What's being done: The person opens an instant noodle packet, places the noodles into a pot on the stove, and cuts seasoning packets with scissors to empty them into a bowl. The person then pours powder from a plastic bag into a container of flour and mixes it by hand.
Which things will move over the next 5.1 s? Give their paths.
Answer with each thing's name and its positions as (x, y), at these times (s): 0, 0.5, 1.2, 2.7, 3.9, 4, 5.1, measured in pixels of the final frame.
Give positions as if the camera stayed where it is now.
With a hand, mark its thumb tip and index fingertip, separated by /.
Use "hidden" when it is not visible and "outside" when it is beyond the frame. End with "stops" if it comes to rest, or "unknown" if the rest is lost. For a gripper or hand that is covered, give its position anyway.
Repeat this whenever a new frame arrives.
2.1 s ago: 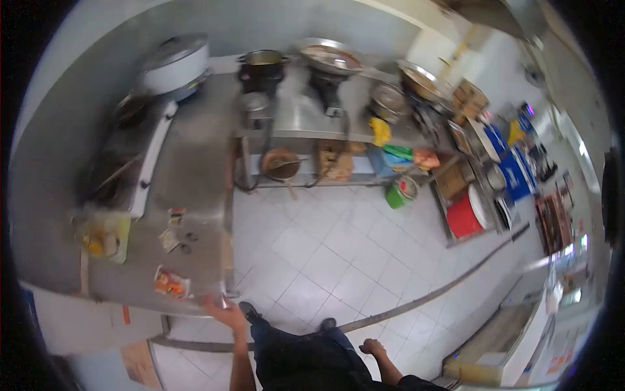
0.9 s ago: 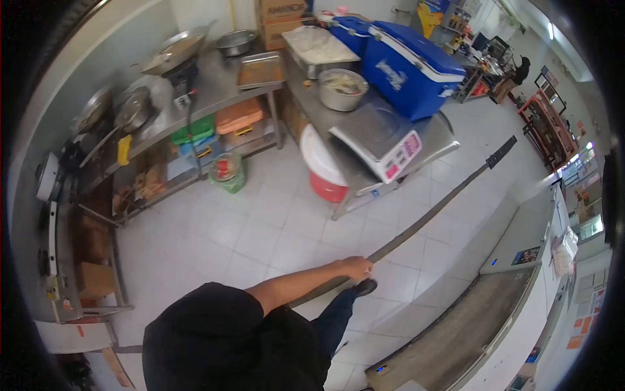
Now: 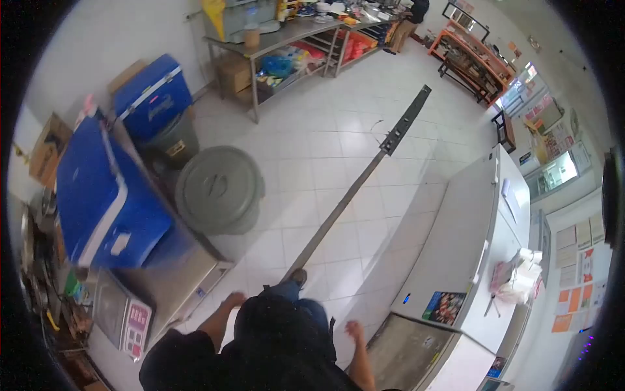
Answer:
steel mixing bowl: hidden hidden hidden (358, 4) (406, 39) (404, 44) (401, 101)
metal spoon: hidden hidden hidden (357, 2) (402, 40) (396, 45) (399, 95)
left hand: (251, 301)/(244, 299) (345, 138)/(341, 141) (353, 83)/(349, 85) (359, 5)/(358, 5) (413, 42)/(413, 43) (411, 47)/(411, 48) (412, 104)/(413, 106)
right hand: (346, 320)/(345, 321) (366, 244)/(364, 248) (400, 114)/(400, 118) (406, 44)/(405, 45) (405, 42)/(404, 42) (402, 48)/(402, 49) (401, 94)/(399, 96)

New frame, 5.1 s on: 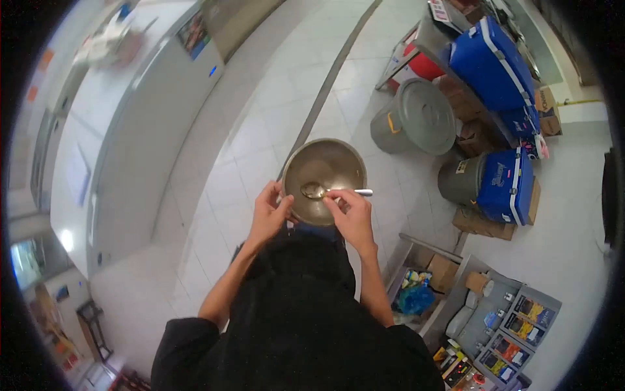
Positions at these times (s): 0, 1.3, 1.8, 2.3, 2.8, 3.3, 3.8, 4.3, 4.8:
steel mixing bowl: (324, 181) outside outside outside outside outside outside outside outside
metal spoon: (332, 192) outside outside outside outside outside outside outside outside
left hand: (292, 193)/(287, 193) outside outside outside outside outside outside outside outside
right hand: (328, 197)/(330, 192) outside outside outside outside outside outside outside outside

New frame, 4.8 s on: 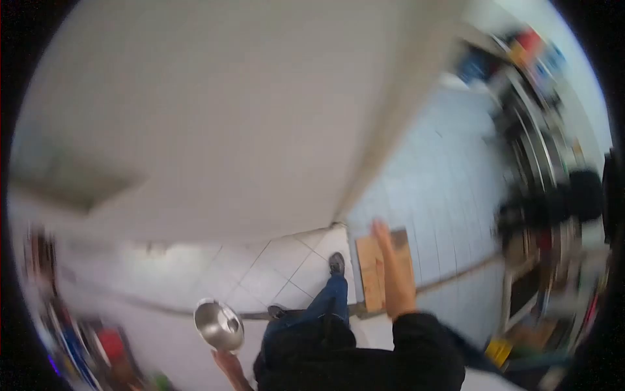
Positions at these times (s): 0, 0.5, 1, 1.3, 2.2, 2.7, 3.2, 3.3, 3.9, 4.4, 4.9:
steel mixing bowl: (219, 326) outside outside outside outside stops
metal spoon: (221, 373) outside outside outside outside stops
left hand: (225, 346)/(224, 340) outside outside outside outside outside outside outside (106, 286)/(108, 285) (93, 167)/(92, 162) (96, 169)/(87, 161)
right hand: (373, 218)/(368, 222) (260, 280)/(268, 279) (168, 323)/(170, 319) (162, 369)/(162, 366) outside outside outside outside (89, 229)/(88, 225) (103, 222)/(102, 217) (108, 155)/(111, 150)

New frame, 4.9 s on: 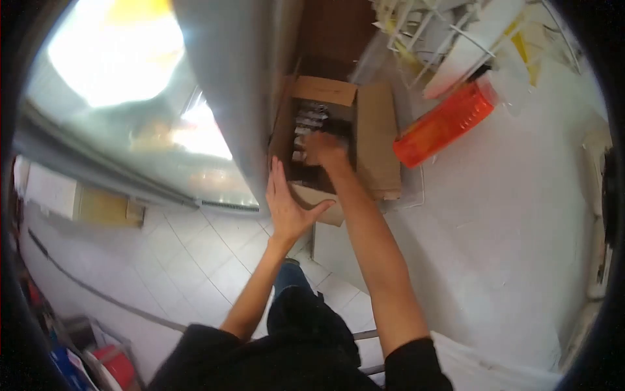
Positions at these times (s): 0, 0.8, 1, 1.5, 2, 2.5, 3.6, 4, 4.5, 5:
instant noodle packet: hidden (343, 309) (348, 354) outside outside outside outside outside outside outside
left hand: (330, 201)/(281, 160) (351, 306)/(363, 270) (356, 370)/(370, 342) outside/(354, 389) outside outside outside outside outside outside
right hand: (306, 156)/(308, 145) (338, 320)/(355, 306) (341, 357)/(346, 355) outside outside outside outside outside outside outside

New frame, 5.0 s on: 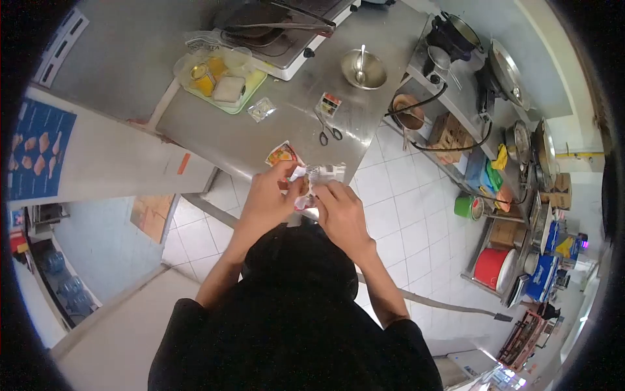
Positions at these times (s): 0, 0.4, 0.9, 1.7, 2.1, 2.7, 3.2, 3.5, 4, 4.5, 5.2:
instant noodle packet: (307, 191) (299, 187) (293, 166) (273, 178) (261, 184) (257, 169) (263, 142) (259, 146) (298, 159) (418, 170) (447, 100)
silver seasoning sachet: hidden hidden hidden hidden (278, 171) (262, 186) (271, 191) (317, 171) (308, 141) stops
sauce and oil sachet: hidden hidden hidden hidden hidden (303, 174) (326, 156) stops
left hand: (301, 178)/(299, 166) (288, 175)/(287, 170) (289, 171)/(291, 155) (256, 152)/(278, 150) (249, 157)/(268, 156) (241, 155)/(250, 153) (246, 131)/(250, 129) (244, 134)/(260, 128) (281, 144)/(297, 139) (421, 171)/(415, 154) (445, 104)/(446, 99)
right hand: (319, 199)/(317, 188) (304, 187)/(317, 175) (289, 185)/(290, 172) (295, 176)/(298, 170) (277, 185)/(277, 173) (303, 170)/(306, 166) (276, 199)/(268, 190) (310, 166)/(315, 160) (314, 169)/(309, 162) (422, 174)/(419, 167) (446, 108)/(448, 108)

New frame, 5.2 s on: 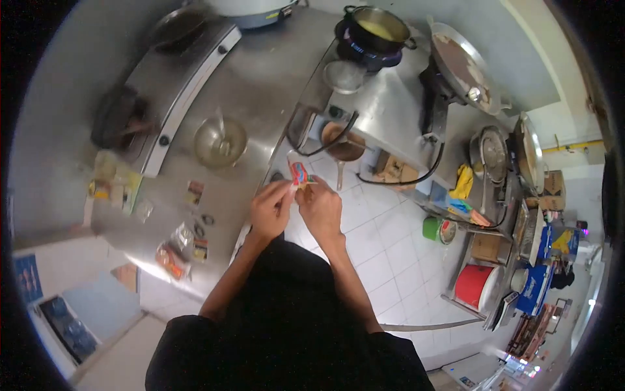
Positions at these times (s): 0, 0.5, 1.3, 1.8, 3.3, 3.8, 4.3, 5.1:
instant noodle packet: (300, 175) (335, 82) (373, 7) (372, 24) outside (315, 6) (235, 80) (235, 80)
left hand: (290, 187)/(293, 178) (307, 69)/(316, 74) outside (382, 19)/outside outside outside (249, 117)/(241, 119) (149, 252)/(158, 244)
right hand: (300, 188)/(306, 185) (352, 84)/(347, 72) (395, 3)/(390, 8) (388, 20)/(380, 23) outside/(388, 4) (408, 7)/(415, 13) (350, 142)/(350, 143) (169, 252)/(165, 250)

